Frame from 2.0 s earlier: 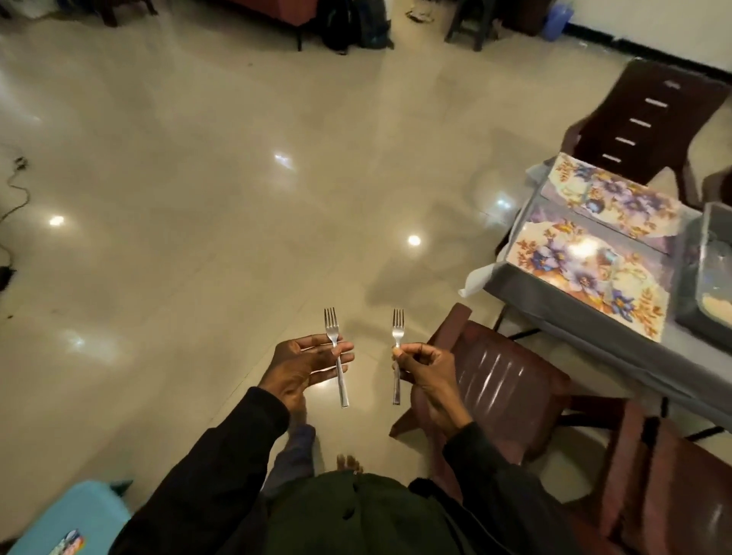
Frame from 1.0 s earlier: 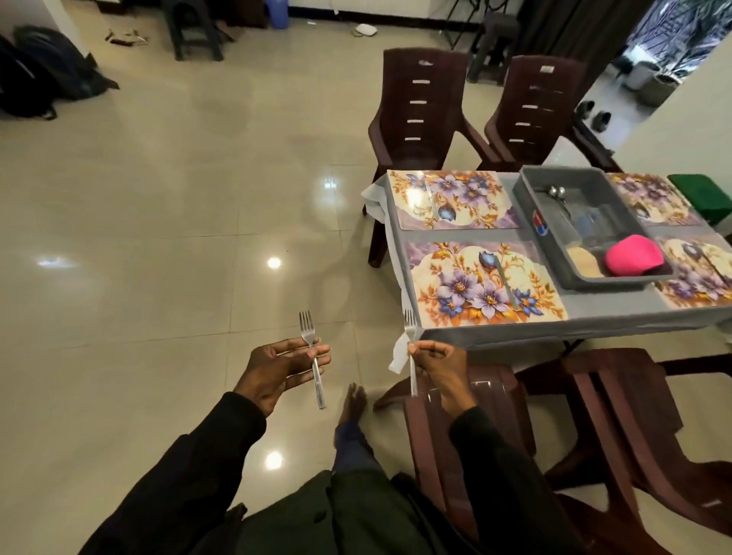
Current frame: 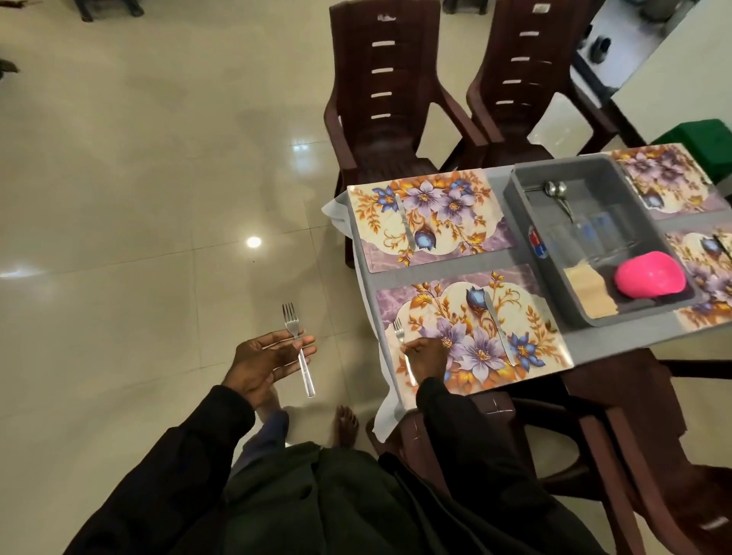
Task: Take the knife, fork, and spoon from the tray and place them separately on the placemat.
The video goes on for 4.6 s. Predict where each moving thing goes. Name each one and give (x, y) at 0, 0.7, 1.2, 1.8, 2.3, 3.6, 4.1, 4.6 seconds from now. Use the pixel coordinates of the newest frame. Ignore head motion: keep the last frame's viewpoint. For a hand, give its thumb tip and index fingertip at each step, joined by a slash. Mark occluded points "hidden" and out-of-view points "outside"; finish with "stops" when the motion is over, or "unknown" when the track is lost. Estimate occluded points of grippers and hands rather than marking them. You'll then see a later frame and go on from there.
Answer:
steel fork: (300, 350) (265, 286) (246, 248) (320, 163) (371, 146) hidden hidden (493, 204)
left hand: (302, 347)/(302, 337) (256, 275)/(264, 270) (233, 231)/(243, 228) (315, 127)/(320, 134) (375, 107)/(381, 109) (440, 72)/(441, 81) (445, 67)/(446, 79) (445, 62)/(447, 72)
right hand: (406, 351)/(405, 354) (406, 350)/(401, 353) (406, 345)/(411, 343) (331, 161)/(328, 168) (363, 132)/(362, 136) unknown

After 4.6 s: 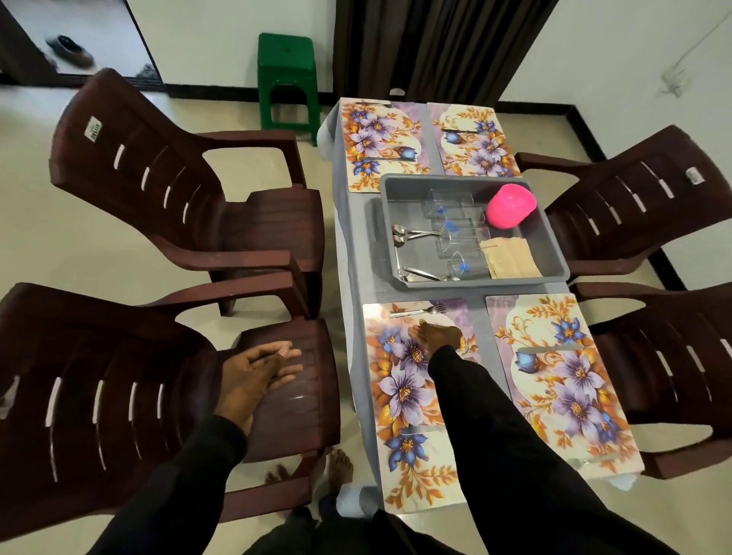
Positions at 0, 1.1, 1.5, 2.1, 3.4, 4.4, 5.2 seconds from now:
steel spoon: (398, 259) (398, 259) (398, 259) (398, 259) (398, 259) (403, 264) (437, 281)
steel spoon: hidden hidden hidden hidden (379, 277) (390, 306) (378, 373)
steel spoon: hidden hidden hidden hidden (379, 277) (389, 308) (376, 376)
steel spoon: hidden hidden hidden hidden (414, 219) (374, 306) (362, 373)
left hand: (285, 351)/(289, 345) (378, 292)/(378, 292) (391, 283)/(391, 281) (412, 254)/(413, 257) (375, 264)/(375, 261) (378, 282)/(372, 285) (368, 349)/(363, 348)
right hand: (421, 327)/(421, 326) (421, 265)/(428, 258) (422, 268)/(419, 267) (441, 261)/(438, 262) (412, 226)/(415, 225) (415, 259)/(406, 258) (438, 288)/(436, 282)

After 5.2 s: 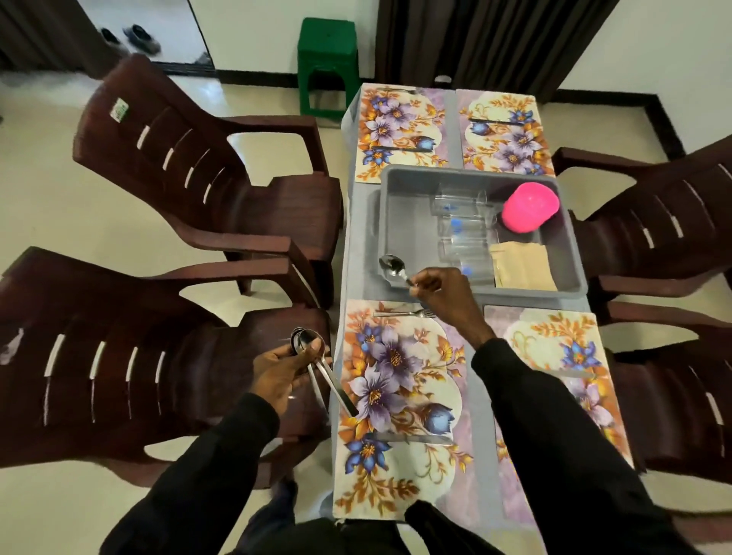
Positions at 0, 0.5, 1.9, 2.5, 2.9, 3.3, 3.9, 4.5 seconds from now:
steel spoon: (412, 284) (391, 441) (401, 452) (402, 452) (403, 452) (403, 451) (401, 454) hidden
steel spoon: (328, 373) (296, 421) (271, 436) (271, 437) (265, 439) (264, 440) (253, 443) (252, 445)
steel spoon: (326, 375) (292, 422) (267, 437) (266, 438) (260, 441) (258, 442) (248, 445) (247, 447)
steel spoon: (311, 371) (277, 417) (254, 432) (252, 433) (247, 435) (244, 437) (233, 442) (230, 443)
left hand: (320, 347)/(320, 345) (292, 391)/(297, 386) (272, 411)/(279, 402) (270, 412)/(278, 401) (262, 414)/(273, 403) (261, 416)/(271, 404) (246, 421)/(260, 407) (246, 423)/(256, 412)
right hand: (412, 291)/(411, 284) (391, 444)/(388, 448) (406, 449)/(412, 458) unknown

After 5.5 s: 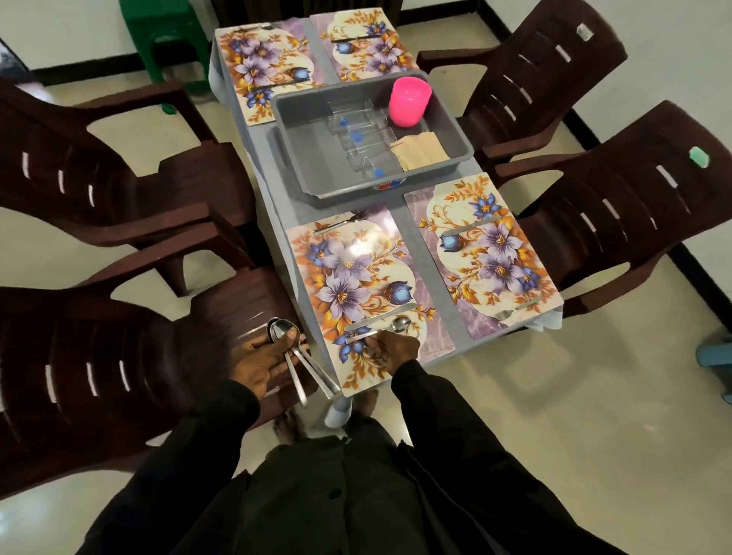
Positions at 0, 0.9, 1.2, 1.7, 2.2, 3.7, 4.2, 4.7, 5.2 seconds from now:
steel spoon: (308, 357) (366, 376) (411, 383) (503, 356) (564, 332) (515, 185) (503, 198) (498, 200) (496, 202)
steel spoon: (304, 360) (354, 371) (397, 379) (458, 362) (500, 353) (467, 269) (470, 270) (468, 274) (465, 283)
steel spoon: (291, 363) (339, 374) (379, 379) (444, 362) (490, 355) (461, 276) (463, 277) (464, 282) (461, 290)
left hand: (295, 336)/(297, 336) (346, 348)/(337, 346) (387, 364)/(382, 356) (451, 349)/(443, 339) (495, 342)/(481, 333) (457, 260)/(449, 260) (458, 262)/(450, 261) (457, 267)/(448, 267) (453, 276)/(445, 275)
right hand: (376, 333)/(381, 336) (373, 350)/(368, 356) (390, 366)/(391, 364) (465, 348)/(461, 349) (513, 334)/(507, 336) (495, 203)/(498, 206) (483, 213)/(483, 213) (477, 213)/(476, 215) (480, 216)/(476, 215)

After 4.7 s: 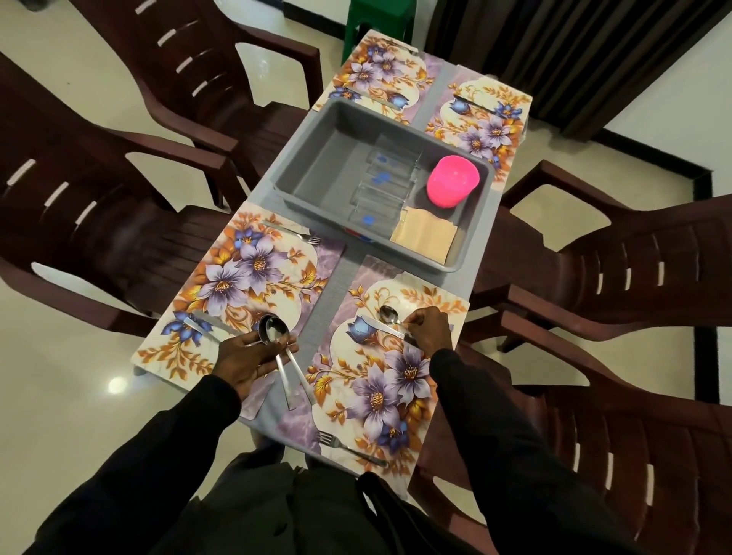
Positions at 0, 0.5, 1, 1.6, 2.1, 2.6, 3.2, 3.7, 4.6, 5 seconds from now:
steel spoon: (406, 326) (403, 325) (403, 325) (391, 325) stops
steel spoon: (293, 360) (280, 365) (259, 369) (102, 385) outside outside outside outside outside outside
steel spoon: (279, 363) (268, 366) (247, 372) (112, 381) outside outside outside outside outside outside
left hand: (284, 343)/(287, 337) (272, 346)/(275, 340) (250, 351)/(254, 345) (106, 357)/(118, 349) outside outside outside outside outside outside
right hand: (409, 327)/(406, 328) (407, 333)/(406, 328) (406, 320)/(404, 320) (102, 378)/(109, 374) outside outside outside outside outside outside

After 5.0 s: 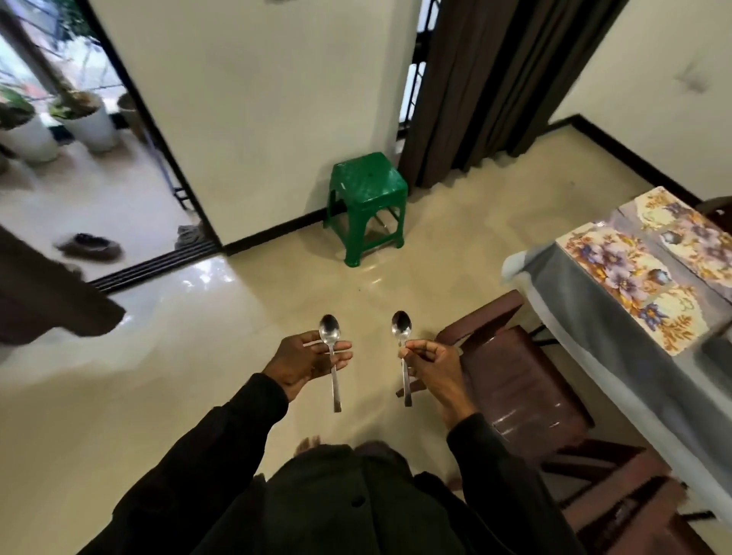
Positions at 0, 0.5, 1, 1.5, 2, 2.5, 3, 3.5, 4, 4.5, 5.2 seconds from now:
steel spoon: (405, 357) (437, 269) (499, 211) (556, 198) (623, 244) (665, 301) stops
steel spoon: (333, 362) (382, 241) (465, 174) (541, 153) (602, 175) (629, 198) (634, 194) (638, 178) (652, 135) (673, 135) (721, 189)
left hand: (336, 361)/(337, 344) (387, 236)/(390, 231) (472, 171)/(474, 172) (544, 151)/(551, 153) (607, 174)/(613, 178) (637, 195)/(635, 200) (640, 192)/(641, 197) (654, 173)/(646, 182) (676, 119)/(662, 140) (679, 122)/(674, 132) outside
right hand: (400, 353)/(402, 351) (436, 262)/(435, 264) (502, 203)/(499, 204) (560, 188)/(557, 191) (622, 238)/(625, 236) (665, 298)/(667, 293) (665, 298)/(666, 297) (673, 238)/(675, 235) (645, 133)/(636, 140) (677, 133)/(671, 135) (719, 191)/(720, 186)

